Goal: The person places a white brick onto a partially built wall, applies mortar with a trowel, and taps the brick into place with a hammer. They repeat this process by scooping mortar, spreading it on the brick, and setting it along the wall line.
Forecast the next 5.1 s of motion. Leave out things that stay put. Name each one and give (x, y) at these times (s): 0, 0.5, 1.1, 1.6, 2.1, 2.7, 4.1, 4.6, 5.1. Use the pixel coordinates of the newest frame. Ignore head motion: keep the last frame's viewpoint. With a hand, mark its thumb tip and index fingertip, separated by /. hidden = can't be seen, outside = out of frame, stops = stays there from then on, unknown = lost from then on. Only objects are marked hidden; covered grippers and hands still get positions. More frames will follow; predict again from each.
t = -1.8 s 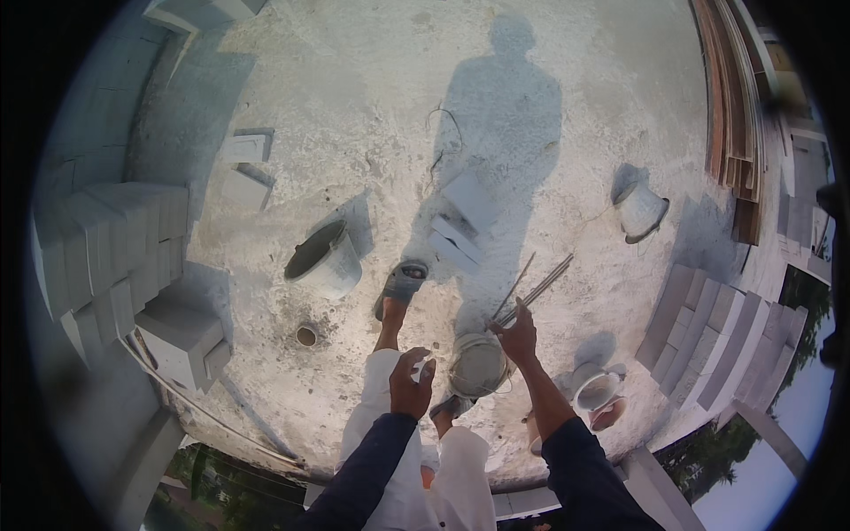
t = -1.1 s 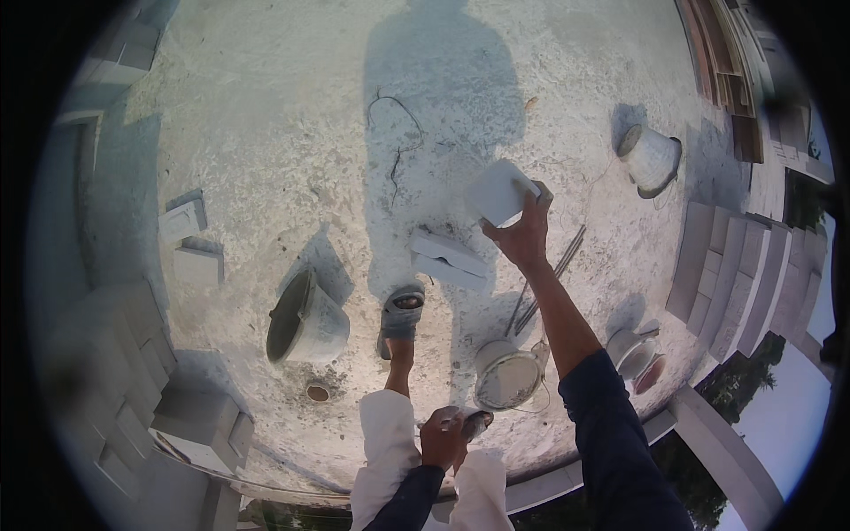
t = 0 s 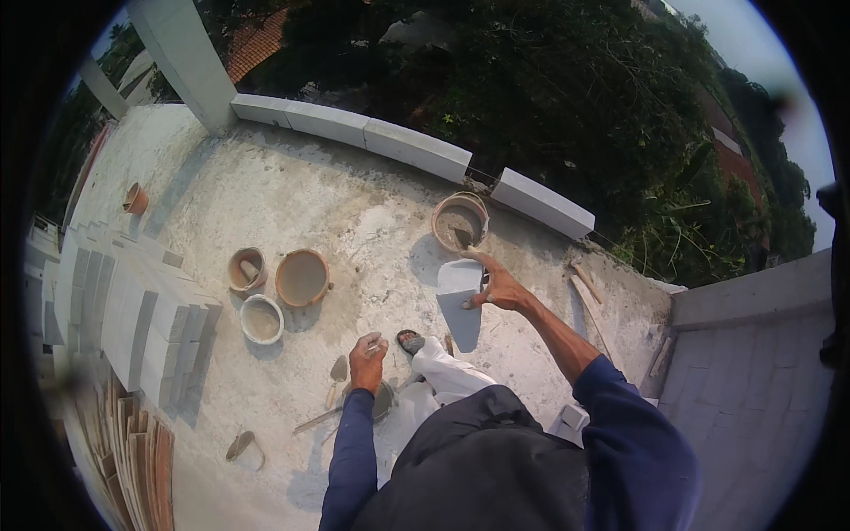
white cut brick piece: (460, 303) (516, 305) (496, 212) (498, 173) (494, 164) (468, 190) (483, 203) (523, 238) (521, 245)
orange mortar bucket: (460, 222) (460, 222) (460, 222) (460, 222) (460, 222) (449, 227) (506, 307) (512, 336) (515, 336)
wooden-handled trowel: (466, 242) (466, 242) (466, 242) (466, 242) (466, 242) hidden (497, 320) (495, 340) hidden
left hand: (386, 342)/(378, 333) (478, 298)/(476, 309) (477, 222)/(468, 220) (483, 181)/(475, 172) (474, 172)/(478, 160) (449, 182)/(443, 185) (457, 205)/(465, 195) (500, 240)/(516, 231) (497, 247)/(514, 240)
right hand: (470, 309)/(464, 255) (521, 333)/(514, 295) (496, 288)/(491, 264) (500, 233)/(504, 236) (476, 257)/(479, 263) (477, 231)/(484, 235) (503, 305)/(507, 309) (531, 343)/(530, 348) (587, 278)/(591, 279)

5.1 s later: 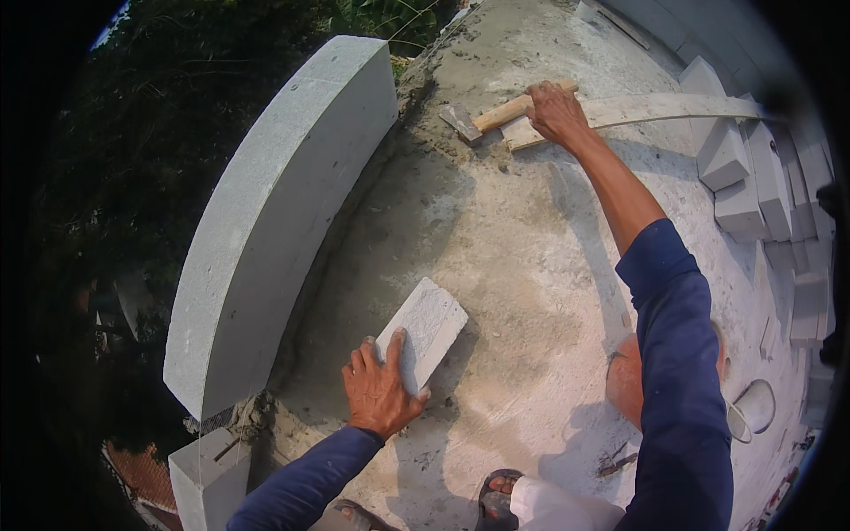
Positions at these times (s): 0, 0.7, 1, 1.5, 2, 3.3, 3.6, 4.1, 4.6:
white cut brick piece: (421, 333) (426, 333) (422, 331) (421, 330) (418, 337) (324, 491) (220, 487) (119, 478) (144, 438)
wooden-handled hammer: (505, 113) (517, 108) (536, 124) (537, 276) (498, 307) (521, 356) stops
left hand: (419, 393)/(395, 334) (429, 394)/(403, 333) (427, 392)/(402, 329) (419, 381)/(377, 327) (419, 384)/(379, 332) (307, 504)/(300, 453) (168, 494)/(190, 434) unknown
right hand: (532, 106)/(533, 95) (486, 123)/(489, 116) (464, 132)/(483, 122) (519, 319)/(526, 305) (474, 335)/(491, 320) (418, 467)/(417, 408) (233, 509)/(234, 421) (105, 413)/(148, 416) (134, 394)/(187, 347)

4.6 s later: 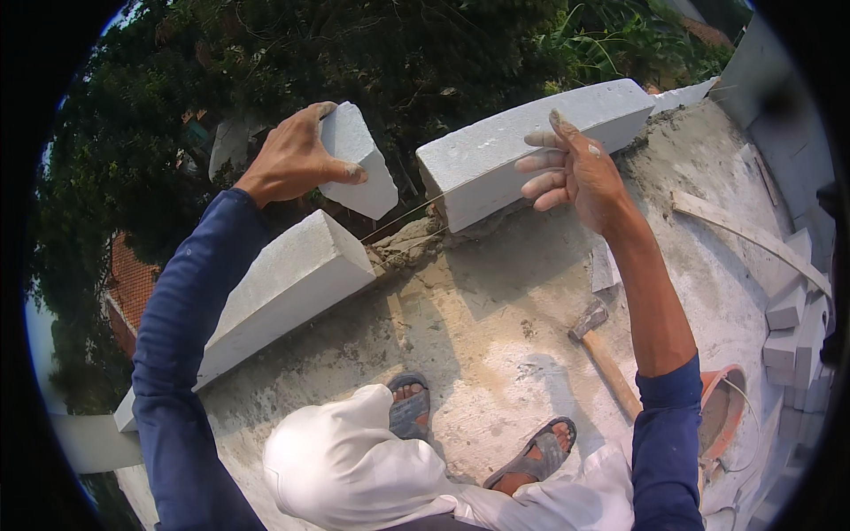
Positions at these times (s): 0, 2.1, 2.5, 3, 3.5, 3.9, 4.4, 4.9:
white cut brick piece: (356, 162) (406, 201) (405, 201) (406, 199) (406, 199) (407, 198) (409, 204) (331, 142)
left hand: (356, 180)/(332, 112) (409, 226)/(399, 176) (409, 226)/(394, 175) (409, 224)/(397, 177) (410, 224)/(392, 183) (410, 228)/(392, 184) (415, 233)/(399, 174) (322, 138)/(305, 112)
right hand: (559, 113)/(532, 140) (440, 271)/(449, 263) (433, 256)/(434, 251) (431, 261)/(426, 249) (437, 261)/(429, 253) (432, 258)/(427, 252) (432, 255)/(429, 250) (464, 296)/(464, 297)

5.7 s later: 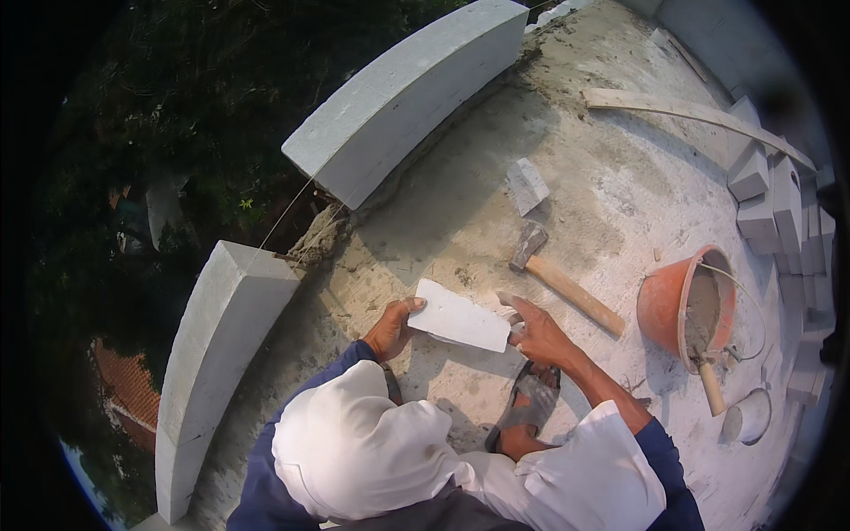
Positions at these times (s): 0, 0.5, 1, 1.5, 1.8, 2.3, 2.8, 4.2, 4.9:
white cut brick piece: (460, 319) (459, 335) stops
wooden-handled trowel: (704, 362) (704, 362) (724, 363) (678, 452) (682, 390) (651, 460) (634, 455) hidden outside
grey mortar bucket: hidden (643, 520) (643, 520) (643, 520) (643, 520) (643, 520) (643, 520) (643, 520) (592, 501)
left hand: (412, 302)/(429, 299) (403, 317)/(395, 311) (411, 296)/(411, 282) (424, 297)/(428, 281) (435, 305)/(441, 285) (548, 276)/(562, 251) (577, 363)/(581, 350) (521, 433)/(532, 411) (458, 378)/(471, 358)
right hand: (509, 338)/(503, 296) (667, 369)/(674, 368) (727, 399)/(734, 386) (653, 479)/(669, 470) (678, 401)/(669, 403) (632, 471)/(631, 480) (626, 435)/(625, 443) (658, 523)/(655, 522) outside

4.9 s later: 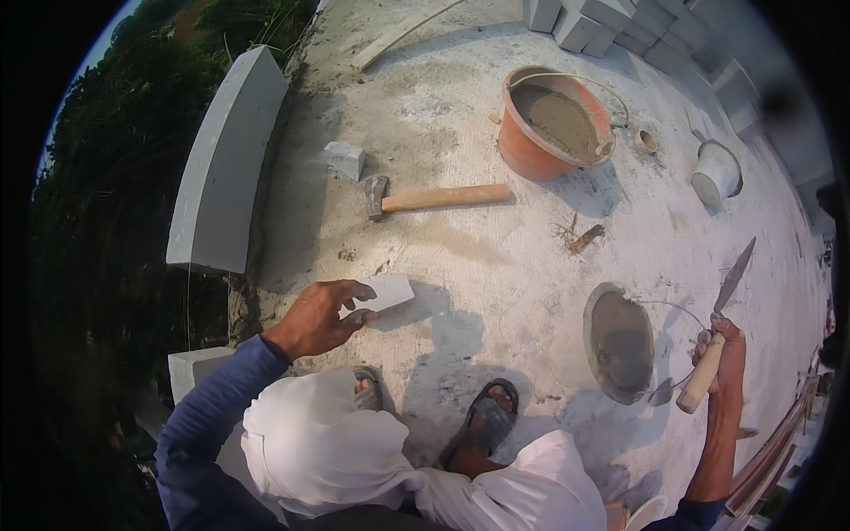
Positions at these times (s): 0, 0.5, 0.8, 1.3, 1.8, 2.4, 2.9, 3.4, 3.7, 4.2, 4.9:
wooden-handled trowel: (719, 319) (545, 180) (608, 165) (558, 296) (538, 321) (539, 288) (563, 272) (533, 314) (547, 292) (370, 289) (265, 294)
grey mortar bucket: (620, 342) (475, 262) (476, 270) stops
left hand: (368, 320)/(369, 299) (282, 382)/(275, 362) (335, 369)/(332, 354) (345, 376)/(345, 367) (351, 391)/(350, 382) (354, 385)/(354, 376) (340, 385)/(339, 375) (328, 387)/(331, 377) (200, 384)/(205, 365) (181, 283)/(200, 288) (211, 272)/(240, 277)
right hand: (718, 315)/(716, 323) (546, 220)/(544, 219) (616, 217)/(639, 221) (591, 299)/(603, 300) (567, 320)/(577, 339) (562, 320)/(559, 308) (584, 295)/(607, 298) (546, 324)/(559, 327) (566, 304)/(579, 322) (390, 296)/(415, 297) (266, 293)/(281, 300)

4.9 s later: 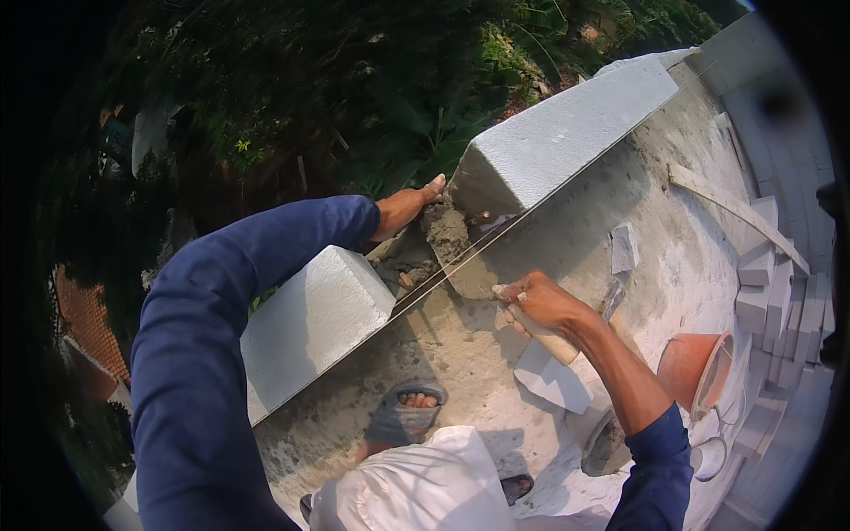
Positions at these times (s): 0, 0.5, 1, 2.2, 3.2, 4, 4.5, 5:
wooden-handled trowel: (491, 285) (489, 295) (497, 302) (661, 463) (619, 471) (508, 302) (534, 341) (491, 302)
left hand: (444, 175)/(438, 197) (440, 175)/(437, 196) (444, 182)/(441, 202) (399, 160)/(388, 176) (403, 167)/(384, 183) (434, 178)/(424, 198) (445, 197)/(428, 210) (446, 204)/(428, 212)
right hand: (497, 289)/(505, 313) (508, 306)/(517, 321) (513, 319)/(526, 333) (654, 479)/(659, 484) (631, 491)/(625, 497) (516, 305)/(528, 333) (547, 361)/(558, 371) (499, 312)/(514, 333)

